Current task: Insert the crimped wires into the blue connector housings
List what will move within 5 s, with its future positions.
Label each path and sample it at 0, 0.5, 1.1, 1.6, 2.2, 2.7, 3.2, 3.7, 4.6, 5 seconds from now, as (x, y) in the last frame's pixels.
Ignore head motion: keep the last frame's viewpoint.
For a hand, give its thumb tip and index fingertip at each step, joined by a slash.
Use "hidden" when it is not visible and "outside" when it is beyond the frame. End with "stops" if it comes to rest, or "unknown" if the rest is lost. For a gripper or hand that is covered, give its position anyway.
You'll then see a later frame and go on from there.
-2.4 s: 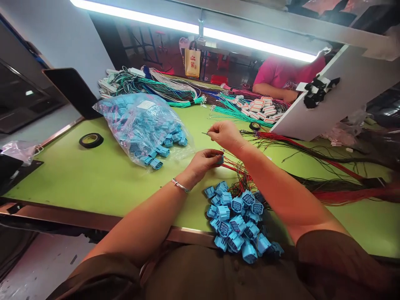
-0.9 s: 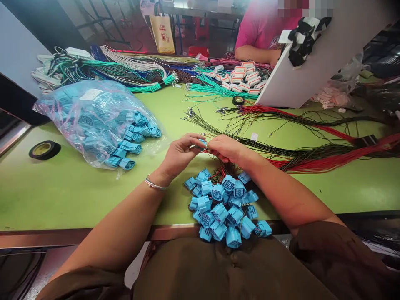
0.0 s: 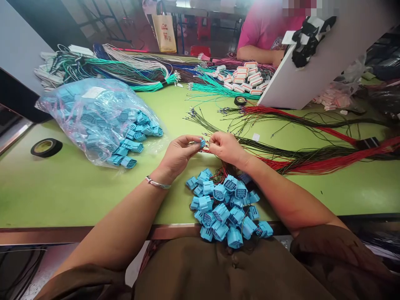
small blue connector housing: hidden hidden hidden (193, 142) (198, 144) (200, 146) (204, 147) (198, 145) stops
thin black crimped wire: hidden hidden hidden hidden hidden hidden hidden hidden (205, 119) (203, 129)
left hand: (205, 146)/(201, 142) (211, 156)/(206, 150) (153, 135)/(157, 130) (196, 141)/(195, 134) (197, 141)/(198, 137) (202, 142)/(199, 139) (207, 146)/(204, 142) (202, 140)/(199, 138) stops
right hand: (208, 146)/(212, 148) (210, 140)/(211, 143) (206, 150)/(208, 153) (207, 142)/(206, 144) (208, 146)/(210, 151) (206, 148)/(207, 153) (208, 151)/(209, 155) (219, 129)/(217, 130) (201, 120)/(199, 124) (196, 128)/(195, 133)

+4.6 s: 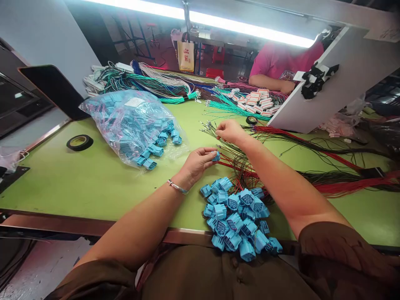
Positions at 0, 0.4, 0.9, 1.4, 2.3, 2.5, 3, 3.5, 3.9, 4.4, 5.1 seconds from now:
small blue connector housing: (216, 156) (216, 156) (216, 156) (218, 157) (211, 173) (210, 178) stops
small blue connector housing: hidden hidden hidden hidden hidden hidden (176, 140) (209, 153) (214, 155) (215, 155) (219, 159)
thin black crimped wire: (221, 133) (221, 142) (229, 161) (229, 162) hidden hidden hidden hidden hidden hidden hidden
left hand: (220, 153)/(217, 151) (218, 152)/(216, 150) (216, 152)/(217, 148) (224, 155)/(219, 151) (242, 199)/(255, 196) (189, 140)/(191, 139) (178, 145)/(178, 136) (211, 149)/(210, 147) (215, 151)/(215, 150) (216, 152)/(217, 150) (221, 160)/(218, 154)
right hand: (218, 133)/(216, 137) (216, 140)/(214, 145) (223, 159)/(226, 164) (223, 159)/(225, 164) (228, 152)/(226, 154) (218, 163)/(219, 163) (221, 157)/(222, 161) (224, 156)/(224, 160) (222, 158)/(224, 160) (221, 160)/(221, 167) (219, 161)/(226, 166)

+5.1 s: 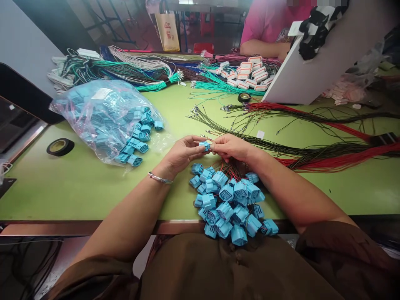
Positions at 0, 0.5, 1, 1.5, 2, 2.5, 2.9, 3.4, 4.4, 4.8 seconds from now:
thin black crimped wire: hidden hidden hidden hidden hidden hidden (220, 124) (193, 125) (216, 150) (215, 148)
left hand: (207, 147)/(205, 140) (203, 143)/(200, 137) (203, 143)/(201, 136) (207, 143)/(203, 138) (204, 140)/(202, 137) (200, 138)/(201, 136) (202, 139)/(202, 137) (202, 139)/(200, 138) (207, 142)/(206, 140) (205, 140)/(204, 141)
right hand: (206, 148)/(214, 152) (214, 143)/(213, 145) (214, 143)/(214, 145) (210, 145)/(213, 147) (210, 143)/(212, 145) (220, 130)/(220, 129) (220, 123)/(219, 126) (188, 128)/(186, 132) (212, 146)/(213, 148) (213, 146)/(212, 148)

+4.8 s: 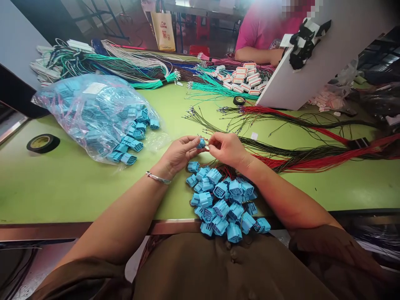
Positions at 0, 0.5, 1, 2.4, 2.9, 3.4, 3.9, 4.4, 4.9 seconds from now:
small blue connector housing: hidden hidden hidden (197, 141) (199, 141) (200, 143) (203, 146) (201, 142) (199, 143)
left hand: (203, 139)/(201, 141) (207, 142)/(204, 141) (189, 137)/(191, 141) (196, 138)/(197, 134) (197, 141)/(198, 135) (201, 143)/(199, 138) (204, 145)/(203, 141) (201, 140)/(200, 137) (201, 140)/(200, 137)
right hand: (210, 146)/(209, 148) (214, 145)/(212, 147) (204, 152)/(206, 155) (209, 143)/(208, 148) (210, 143)/(209, 149) (210, 144)/(209, 151) (208, 149)/(210, 154) (210, 119)/(208, 121) (199, 108)/(202, 108)

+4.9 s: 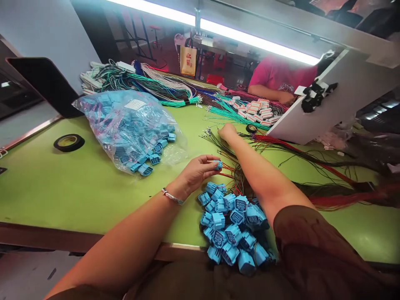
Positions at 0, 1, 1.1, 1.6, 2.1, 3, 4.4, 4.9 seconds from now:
small blue connector housing: hidden hidden hidden hidden hidden hidden (173, 143) (216, 165)
thin black crimped wire: (221, 133) (229, 168) (229, 168) (227, 170) (228, 172) hidden hidden hidden
left hand: (222, 163)/(219, 160) (220, 163)/(220, 160) (220, 162)/(219, 160) (223, 163)/(220, 162) (227, 166)/(221, 163) (171, 142)/(172, 132) (170, 151)/(173, 142) (217, 164)/(218, 159)
right hand: (216, 131)/(219, 131) (230, 167)/(228, 169) (229, 167)/(228, 169) (228, 169)/(228, 171) (227, 170)/(224, 172) (218, 173)/(219, 175) (226, 168)/(226, 171) (229, 167)/(229, 172)

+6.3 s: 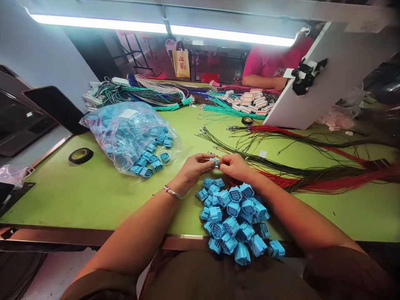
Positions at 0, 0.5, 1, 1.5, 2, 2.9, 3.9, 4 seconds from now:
small blue connector housing: (215, 163) (219, 163) (216, 162) (213, 163) (215, 163) (233, 176) (235, 183) (235, 183)
small blue connector housing: (165, 157) (165, 157) (165, 157) (165, 157) (165, 157) (165, 157) (187, 148) (203, 155)
thin black crimped wire: hidden (204, 134) (228, 137) (228, 163) (226, 165) hidden hidden hidden
left hand: (219, 162)/(216, 158) (220, 162)/(218, 159) (214, 160)/(216, 156) (215, 162)/(219, 159) (218, 159)/(218, 161) (236, 183)/(236, 173) (192, 151)/(191, 144) (205, 153)/(203, 149)
right hand: (221, 167)/(221, 171) (203, 138)/(203, 138) (221, 132)/(221, 135) (227, 161)/(226, 164) (225, 164)/(224, 168) (235, 149)/(232, 154) (218, 161)/(215, 162) (218, 159)/(215, 161)

